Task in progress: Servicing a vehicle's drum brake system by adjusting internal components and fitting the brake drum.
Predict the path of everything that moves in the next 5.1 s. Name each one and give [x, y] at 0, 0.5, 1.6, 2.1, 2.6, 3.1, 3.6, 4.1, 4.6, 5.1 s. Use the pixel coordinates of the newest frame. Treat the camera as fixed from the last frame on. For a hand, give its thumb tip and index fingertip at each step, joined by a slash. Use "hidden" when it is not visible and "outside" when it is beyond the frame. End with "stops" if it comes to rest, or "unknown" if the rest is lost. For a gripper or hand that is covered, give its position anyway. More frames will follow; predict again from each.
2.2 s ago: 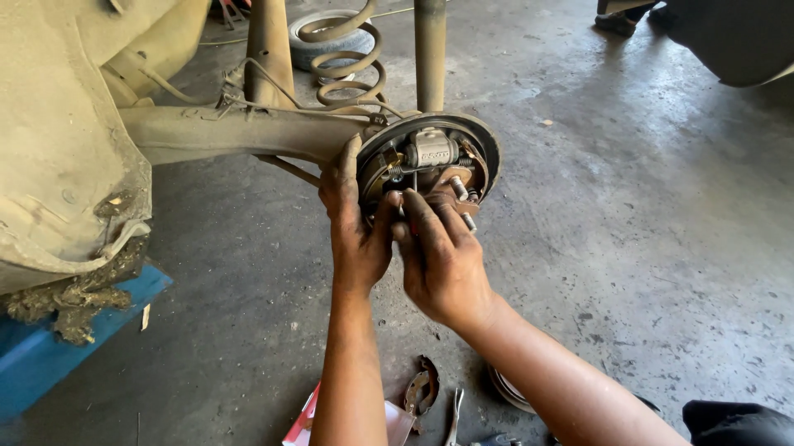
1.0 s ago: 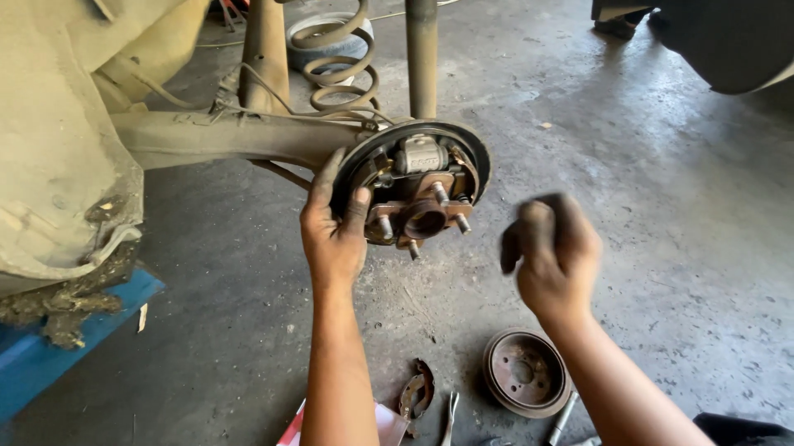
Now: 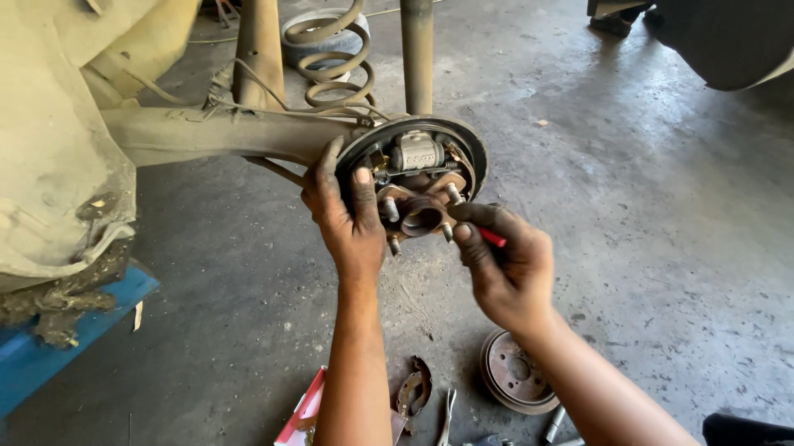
red-handled screwdriver: [481, 232] [424, 209] [424, 213] [418, 205] [433, 205] hidden hidden hidden hidden [527, 263]
rusty brake drum: [521, 370] [521, 370] [521, 370] [521, 370] [521, 370] [521, 370] [528, 365] [516, 373] [480, 371] [443, 256]
left hand: [360, 174]/[337, 142] [366, 189]/[334, 143] [411, 221]/[336, 144] [412, 218]/[335, 140] [411, 218]/[334, 140] [409, 232]/[337, 151] [410, 227]/[340, 153] [370, 292]/[381, 309] [389, 331]/[408, 328] [317, 257]/[318, 237]
right hand: [459, 224]/[452, 213] [426, 220]/[422, 202] [429, 221]/[423, 206] [423, 214]/[419, 197] [438, 207]/[432, 196] [548, 311]/[544, 317] [514, 394]/[515, 387] [505, 340]/[517, 339] [518, 310]/[500, 295] [473, 268]/[508, 196]

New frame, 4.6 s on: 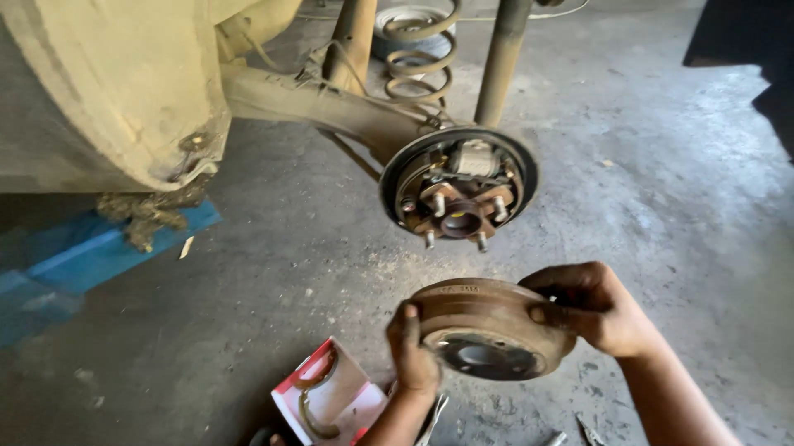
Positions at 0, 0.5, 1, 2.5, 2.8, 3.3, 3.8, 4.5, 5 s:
red-handled screwdriver: hidden [553, 280] [524, 269] [523, 259] [522, 256] [520, 251] [515, 242] hidden hidden
rusty brake drum: [486, 328] [475, 235] [485, 191] [485, 174] [483, 172] [487, 170] [489, 167] [475, 176] [501, 163]
left hand: [408, 309]/[425, 313] [368, 221]/[372, 206] [427, 174]/[397, 136] [408, 148]/[414, 154] [406, 150]/[413, 161] [408, 147]/[415, 162] [410, 145]/[414, 161] [378, 185]/[365, 167] [554, 100]/[555, 82]
right hand: [532, 319]/[518, 302] [500, 272]/[551, 215] [496, 249]/[539, 214] [535, 201]/[524, 199] [535, 200]/[523, 198] [536, 200]/[521, 209] [539, 197]/[523, 211] [530, 161]/[544, 161] [499, 245]/[501, 260]

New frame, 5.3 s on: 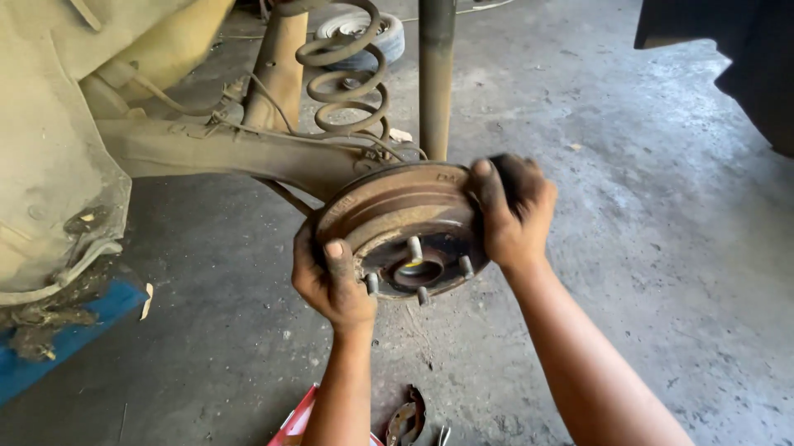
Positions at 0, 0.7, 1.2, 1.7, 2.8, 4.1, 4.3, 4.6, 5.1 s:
rusty brake drum: [407, 232] [410, 236] [413, 230] [427, 228] [407, 234] [411, 235] [428, 231] [428, 234] [421, 221]
left hand: [338, 236]/[327, 209] [356, 228]/[330, 184] [305, 243]/[306, 187] [487, 195]/[501, 172] [338, 257]/[317, 209] [321, 232]/[310, 185] [393, 197]/[396, 153] [406, 172]/[394, 137] [323, 239]/[311, 235]
right hand: [479, 164]/[473, 186] [495, 187]/[484, 182] [503, 196]/[503, 195] [503, 237]/[478, 239] [471, 156]/[468, 148] [491, 161]/[489, 156] [523, 201]/[502, 197] [493, 255]/[497, 249] [504, 213]/[513, 222]

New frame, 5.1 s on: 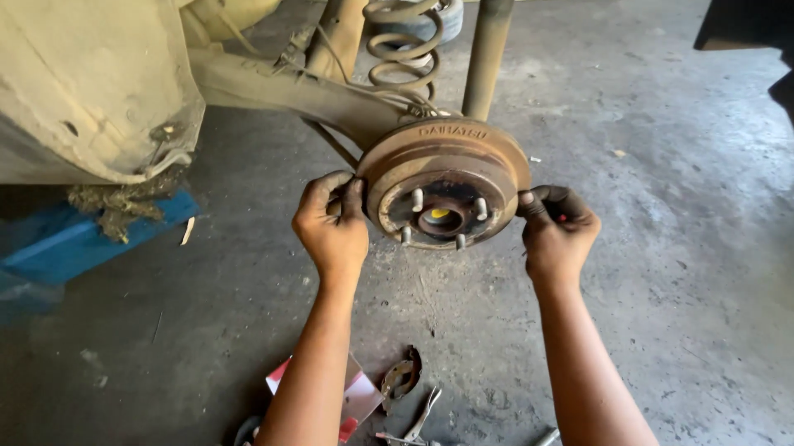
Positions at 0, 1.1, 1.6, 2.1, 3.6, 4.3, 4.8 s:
red and white cardboard box: [329, 394] [329, 394] [341, 367] [346, 356] [423, 345] [432, 357] [429, 360]
worn dark brake shoes: [401, 378] [403, 372] [407, 378] [418, 371] [485, 374] [511, 359] [518, 355]
left hand: [354, 183]/[345, 177] [309, 367]/[303, 367] unknown
right hand: [520, 187]/[527, 197] [438, 380]/[412, 356] [412, 395]/[398, 378] [418, 394]/[401, 367] [498, 392]/[508, 396] [506, 379]/[517, 370] [501, 361]/[514, 377]

